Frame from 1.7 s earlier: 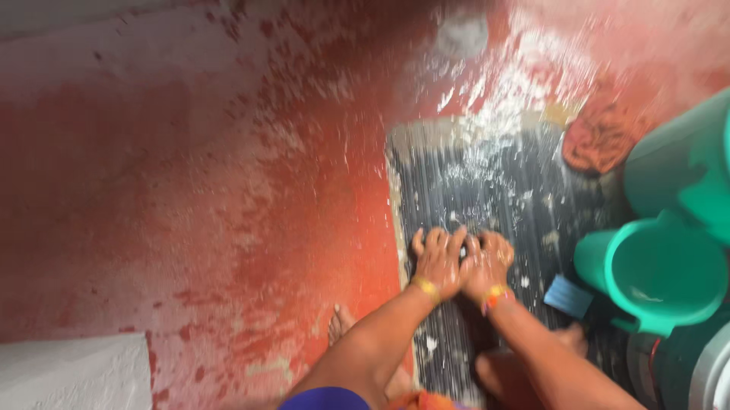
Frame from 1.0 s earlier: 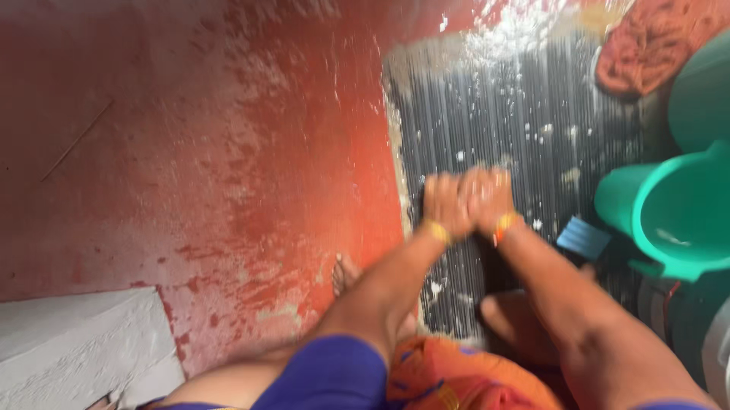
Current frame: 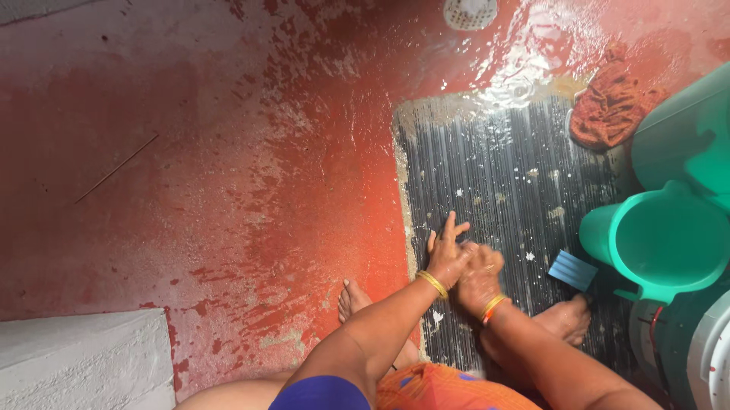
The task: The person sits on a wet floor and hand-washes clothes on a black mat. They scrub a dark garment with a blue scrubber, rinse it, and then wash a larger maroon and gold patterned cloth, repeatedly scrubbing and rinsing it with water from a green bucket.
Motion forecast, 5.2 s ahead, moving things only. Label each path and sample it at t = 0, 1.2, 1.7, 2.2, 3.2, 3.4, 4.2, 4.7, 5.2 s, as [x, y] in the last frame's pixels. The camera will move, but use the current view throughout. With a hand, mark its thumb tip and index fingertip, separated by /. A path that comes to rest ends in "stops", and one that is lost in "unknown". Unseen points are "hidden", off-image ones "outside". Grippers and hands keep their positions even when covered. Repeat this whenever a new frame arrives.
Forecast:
left hand: [477, 245]/[451, 210] [468, 221]/[444, 203] [485, 219]/[487, 215] [520, 241]/[519, 231] [506, 302]/[496, 277] [496, 280]/[483, 258] [497, 308]/[482, 274] [423, 263]/[415, 242] [467, 234]/[458, 214]
right hand: [459, 271]/[451, 244] [437, 235]/[439, 226] [478, 249]/[488, 240] outside [705, 372]/[697, 359] outside/[686, 395] outside outside/[694, 261] [607, 301]/[637, 288]

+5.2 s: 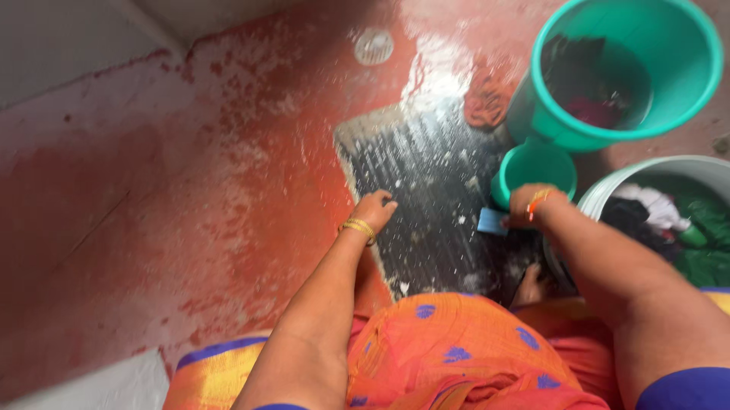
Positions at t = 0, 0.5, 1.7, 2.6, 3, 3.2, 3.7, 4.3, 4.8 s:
maroon and gold patterned cloth: [584, 97] [584, 97] [585, 100] [580, 115] [578, 113] [578, 94] [585, 71] [500, 85] [531, 66]
left hand: [395, 204]/[388, 195] [404, 202]/[399, 192] [404, 214]/[400, 205] [401, 220]/[396, 211] [412, 207]/[410, 196] [460, 169]/[456, 147] [504, 69]/[506, 63] [476, 98]/[484, 94] [499, 92]/[493, 79]
right hand: [505, 225]/[524, 213] [514, 192]/[523, 193] [577, 149]/[566, 124] [585, 135]/[620, 112] [596, 119]/[608, 98] [601, 80]/[613, 55] [507, 79]/[503, 31] [542, 70]/[540, 50] [600, 28]/[599, 8]

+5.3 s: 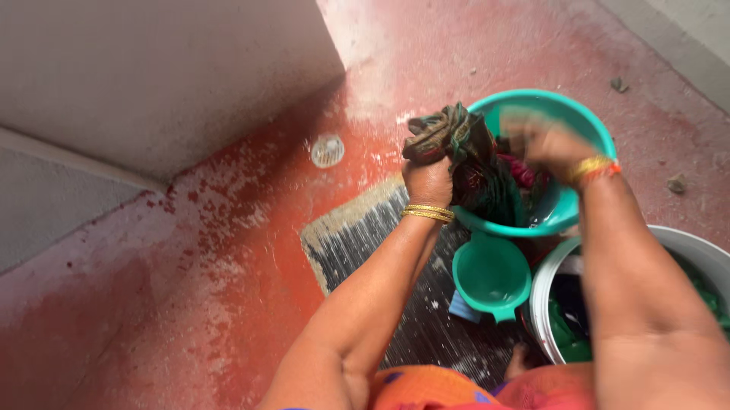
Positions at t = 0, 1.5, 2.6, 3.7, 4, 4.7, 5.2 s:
maroon and gold patterned cloth: [470, 165] [388, 230] [427, 193] [445, 223] [440, 211] [349, 209] [344, 246]
left hand: [454, 149]/[449, 143] [324, 263]/[297, 217] [388, 264]/[351, 196] [411, 293]/[422, 239] [403, 286]/[404, 227] [303, 285]/[303, 242] [357, 293]/[352, 268]
right hand: [520, 159]/[497, 135] [501, 171]/[489, 146] [489, 111]/[483, 91] [483, 194]/[478, 151] [487, 160]/[503, 152] [416, 217]/[402, 209] [400, 242]/[387, 229]

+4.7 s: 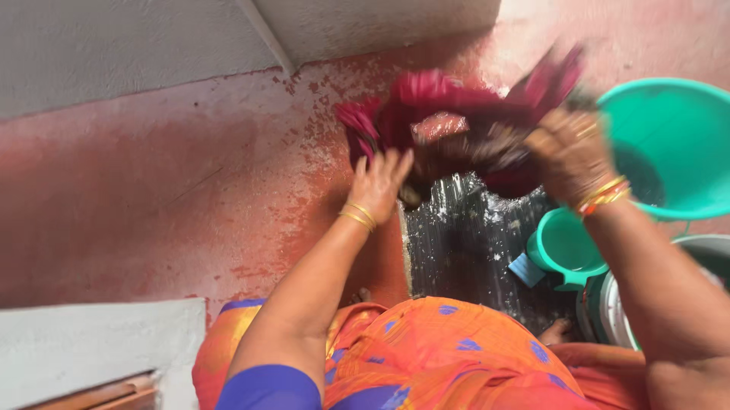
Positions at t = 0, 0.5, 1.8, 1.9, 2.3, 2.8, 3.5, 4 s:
maroon and gold patterned cloth: [462, 131] [418, 176] [426, 166] [422, 166] [422, 159] [426, 171] [453, 158] [453, 158]
small orange cloth: hidden [535, 140] [535, 140] [535, 140] [531, 147] [570, 68] [652, 168] [652, 168]
large green plastic bucket: [659, 150] [659, 150] [659, 150] [659, 150] [659, 150] [659, 150] [659, 150] [680, 146]
left hand: [387, 188]/[409, 145] [420, 220]/[420, 199] [423, 214]/[424, 183] [422, 215]/[423, 187] [421, 208]/[423, 189] [422, 214]/[425, 193] [418, 227]/[424, 197] [429, 235]/[431, 212]
right hand: [536, 155]/[530, 141] [485, 186]/[476, 171] [502, 165]/[503, 156] [506, 158]/[511, 144] [514, 165]/[518, 166] [611, 54]/[620, 47] [705, 140]/[729, 120] [609, 171]/[606, 172]

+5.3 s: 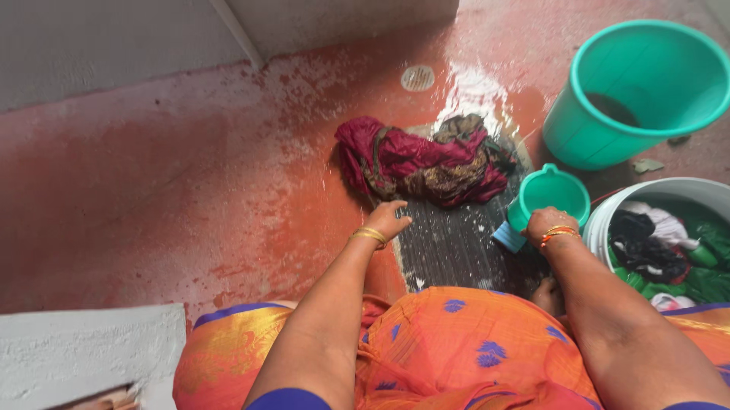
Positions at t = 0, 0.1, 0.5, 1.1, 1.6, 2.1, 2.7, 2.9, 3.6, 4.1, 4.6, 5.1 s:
maroon and gold patterned cloth: [422, 162] [422, 162] [422, 162] [422, 162] [422, 162] [422, 162] [410, 148] [405, 149] [406, 155] [387, 154] [399, 176] [408, 176]
green plastic mug: [551, 202] [550, 195] [550, 188] [551, 163] [535, 160] stops
blue scrub brush: [509, 237] [509, 237] [509, 237] [509, 237] [499, 220] [499, 217] stops
left hand: [410, 222]/[405, 204] [410, 224]/[405, 206] [408, 227]/[405, 209] [404, 231]/[401, 214] [402, 232]/[399, 217] [411, 223]/[408, 207] [407, 216]/[400, 199] [414, 221]/[408, 200] [412, 208]/[412, 205] [397, 210]/[367, 192] [371, 180]/[348, 159] [408, 249]/[385, 214]
right hand: [526, 231]/[537, 220] [533, 224]/[536, 220] [536, 209]/[532, 209] [552, 200]/[548, 198] [503, 213]/[491, 202] [500, 235]/[490, 230] [459, 197]/[458, 196] [450, 210]/[439, 197] [434, 235]/[432, 219] [429, 171]/[426, 165] [495, 163]/[490, 159] [442, 234]/[453, 209]

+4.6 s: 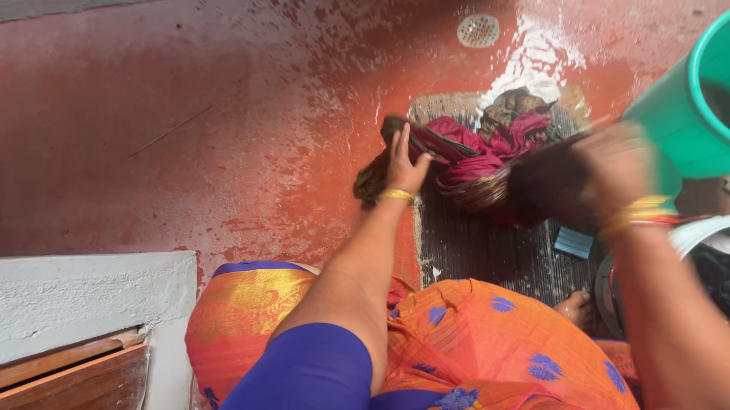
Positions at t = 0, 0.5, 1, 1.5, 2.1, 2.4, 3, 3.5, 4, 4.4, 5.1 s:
maroon and gold patterned cloth: [479, 165] [478, 162] [472, 155] [535, 108] [510, 142] [471, 162] [468, 168] [495, 154] [491, 150] [482, 154] [464, 149]
left hand: [427, 156]/[405, 128] [453, 237]/[433, 194] [448, 160]/[438, 148] [486, 86]/[497, 58] [472, 108]/[457, 105] [421, 196]/[414, 174] [444, 223]/[436, 220] [392, 151]/[389, 132] [464, 90]/[461, 78] [414, 125]/[409, 102] [324, 128]/[326, 116]
right hand: [593, 165]/[588, 158] [496, 228]/[513, 202] [526, 228]/[537, 220] [632, 107]/[651, 81] [613, 126]/[627, 98] [521, 237]/[526, 227] [531, 236]/[534, 240] [659, 117]/[645, 116] [527, 165]/[540, 143] [568, 212]/[564, 205] [554, 223]/[553, 208]

